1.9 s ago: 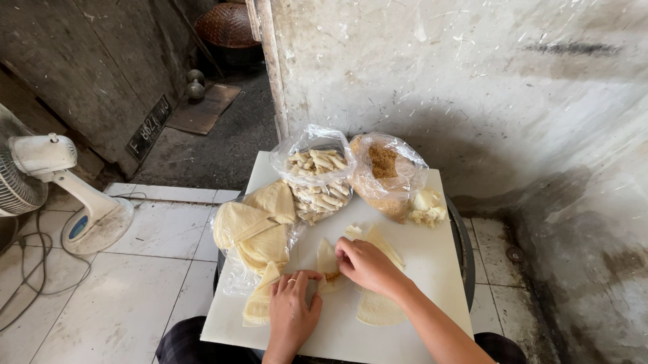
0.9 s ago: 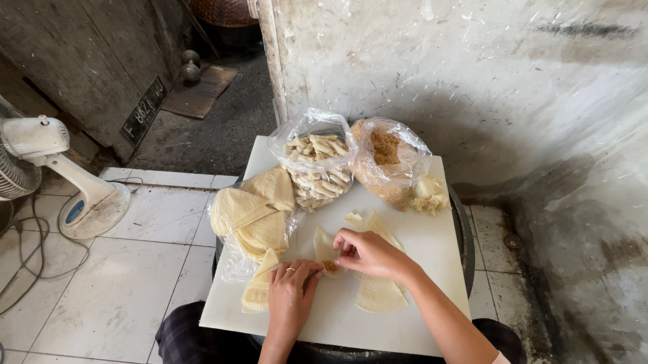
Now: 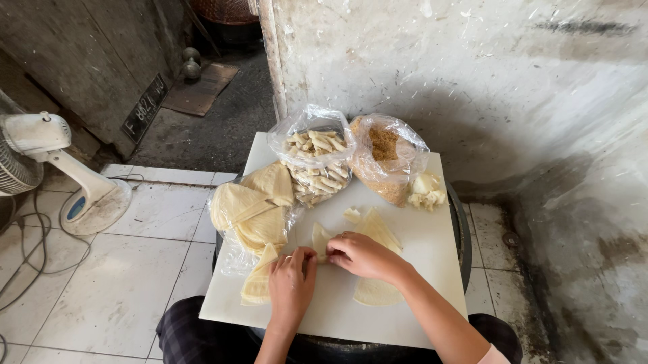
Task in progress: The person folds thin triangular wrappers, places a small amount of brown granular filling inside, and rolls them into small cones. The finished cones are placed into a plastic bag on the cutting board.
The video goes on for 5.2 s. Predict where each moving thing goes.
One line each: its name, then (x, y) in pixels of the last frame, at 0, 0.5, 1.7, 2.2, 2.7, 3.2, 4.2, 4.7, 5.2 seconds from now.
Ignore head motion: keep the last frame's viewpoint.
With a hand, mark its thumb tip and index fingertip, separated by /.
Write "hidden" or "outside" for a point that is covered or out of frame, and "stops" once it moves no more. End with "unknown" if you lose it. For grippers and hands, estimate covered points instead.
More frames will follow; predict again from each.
thin triangular wrapper: (321, 249) (321, 249) (321, 248) (321, 251) (321, 252) (323, 250) (315, 252) (314, 258) (358, 179)
left hand: (314, 257)/(310, 255) (314, 257)/(312, 255) (317, 257)/(311, 256) (316, 253)/(307, 256) (316, 257)/(311, 257) (319, 257)/(313, 254) (305, 254)/(298, 245) (304, 253)/(302, 245) (308, 257)/(305, 251)
right hand: (332, 261)/(333, 256) (330, 254)/(331, 250) (332, 254)/(335, 252) (331, 254)/(330, 252) (332, 253)/(332, 252) (333, 254)/(333, 253) (337, 251)/(320, 231) (331, 260)/(322, 250) (364, 188)/(373, 187)

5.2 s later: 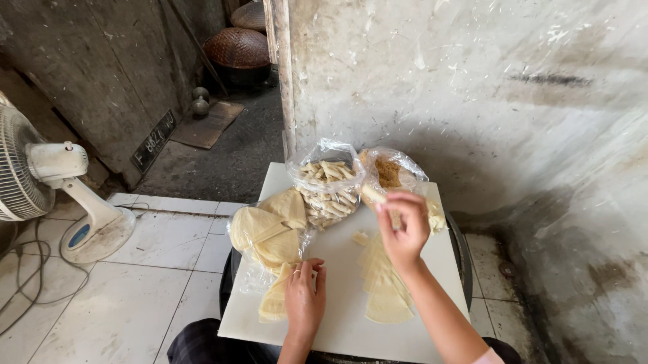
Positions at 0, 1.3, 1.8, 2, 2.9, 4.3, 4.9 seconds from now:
small pale scrap used as a scoop: (359, 239) (402, 172) (386, 173) (386, 173) (397, 286) (393, 300) (394, 316)
left hand: (324, 270)/(321, 264) (333, 273)/(330, 272) (335, 274)/(331, 273) (334, 275)/(331, 274) (361, 308)/(351, 303) (375, 306)/(365, 308) (373, 312)/(364, 306)
right hand: (378, 203)/(386, 202) (409, 170)/(408, 165) (392, 169)/(388, 167) (393, 169)/(391, 167) (405, 284)/(402, 278) (399, 298)/(396, 292) (401, 314)/(399, 308)

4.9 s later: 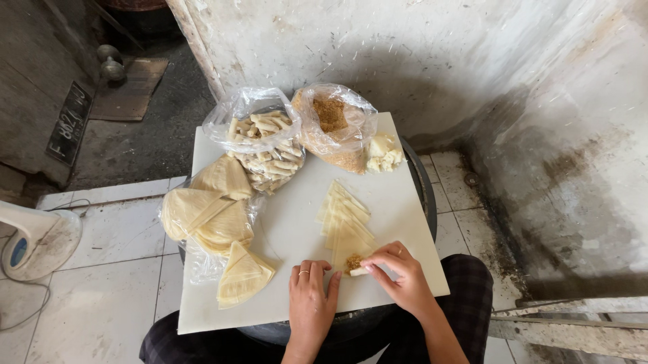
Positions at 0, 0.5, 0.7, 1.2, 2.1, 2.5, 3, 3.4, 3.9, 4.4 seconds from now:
small pale scrap used as a scoop: (359, 271) (362, 283) (371, 268) (368, 270) hidden hidden (410, 247) stops
right hand: (366, 268)/(364, 262) (374, 281)/(371, 276) (383, 270)/(382, 266) (378, 272)/(374, 268) (356, 279)/(369, 237) (352, 268)/(354, 242) (350, 275)/(354, 250) (359, 265)/(362, 253) (366, 258)/(370, 252) (376, 259)/(384, 253)

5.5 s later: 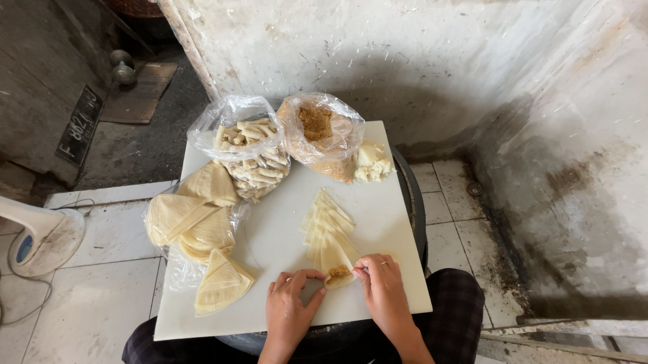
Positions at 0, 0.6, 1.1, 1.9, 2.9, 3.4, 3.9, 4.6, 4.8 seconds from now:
thin triangular wrapper: (338, 267) (333, 265) (331, 266) (333, 262) (331, 257) (328, 232) (330, 222) hidden hidden
left hand: (324, 290)/(320, 278) (324, 271)/(321, 269) (323, 268)/(319, 267) (327, 263)/(315, 260) (324, 257)/(311, 257) (325, 274)/(311, 253) (319, 279)/(319, 268) (321, 272)/(319, 269) (319, 270)/(320, 266)
right hand: (355, 270)/(360, 266) (342, 285)/(344, 273) (341, 268)/(343, 262) (344, 259)/(351, 252) (342, 255)/(343, 247) (358, 245)/(331, 213) (341, 227)/(337, 216) (246, 172)/(243, 166) (309, 237)/(312, 228)

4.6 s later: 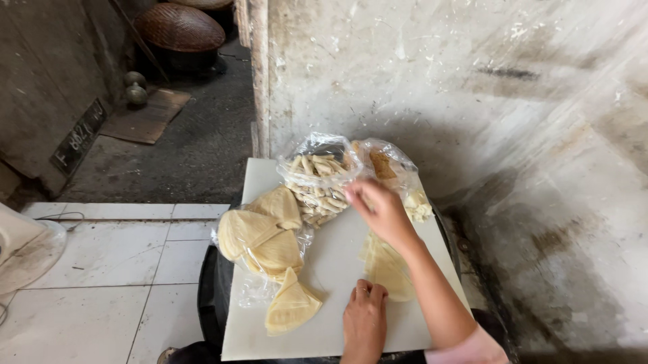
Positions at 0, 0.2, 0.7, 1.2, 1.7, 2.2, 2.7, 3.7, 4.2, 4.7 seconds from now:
thin triangular wrapper: (391, 281) (391, 281) (396, 270) (390, 234) (348, 276) stops
small pale scrap used as a scoop: hidden hidden hidden hidden (437, 284) (416, 236) (421, 133) (376, 172) (373, 173) (381, 167)
left hand: (383, 298)/(382, 295) (381, 296)/(382, 292) (386, 295)/(374, 280) (357, 296)/(351, 285) (341, 285)/(325, 276) (339, 283)/(330, 284) (329, 289)/(319, 282) (319, 284)/(310, 279) (323, 289)/(313, 283) (328, 289)/(315, 285)
right hand: (348, 198)/(346, 193) (383, 262)/(382, 255) (403, 264)/(399, 264) (397, 241)/(395, 233) (441, 285)/(441, 275) (422, 238)/(421, 231) (431, 132)/(428, 124) (383, 165)/(378, 163) (376, 169)/(371, 167) (390, 165)/(387, 162)

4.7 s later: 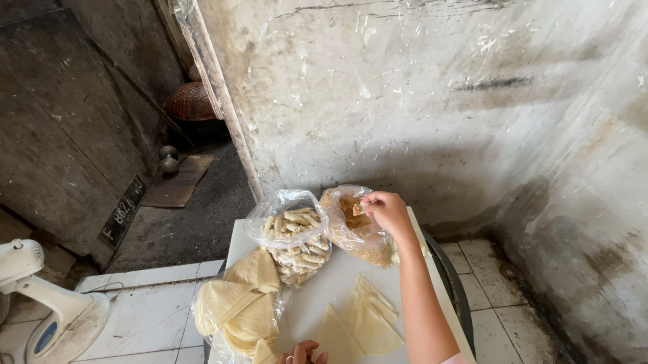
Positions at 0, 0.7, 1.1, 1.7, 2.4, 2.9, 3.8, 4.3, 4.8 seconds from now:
small pale scrap used as a scoop: (358, 209) (384, 196) (366, 229) (338, 342) (341, 340) hidden hidden hidden hidden
left hand: (327, 346)/(313, 343) (324, 337)/(311, 326) (322, 341)/(309, 324) (318, 360)/(311, 345) (318, 360)/(309, 344) outside/(319, 352) outside stops
right hand: (367, 206)/(364, 203) (392, 190)/(389, 189) (377, 224)/(372, 223) (345, 333)/(345, 328) (350, 340)/(340, 332) (350, 341)/(356, 331) (346, 343)/(348, 337) (345, 343)/(347, 341) (346, 335)/(345, 330)

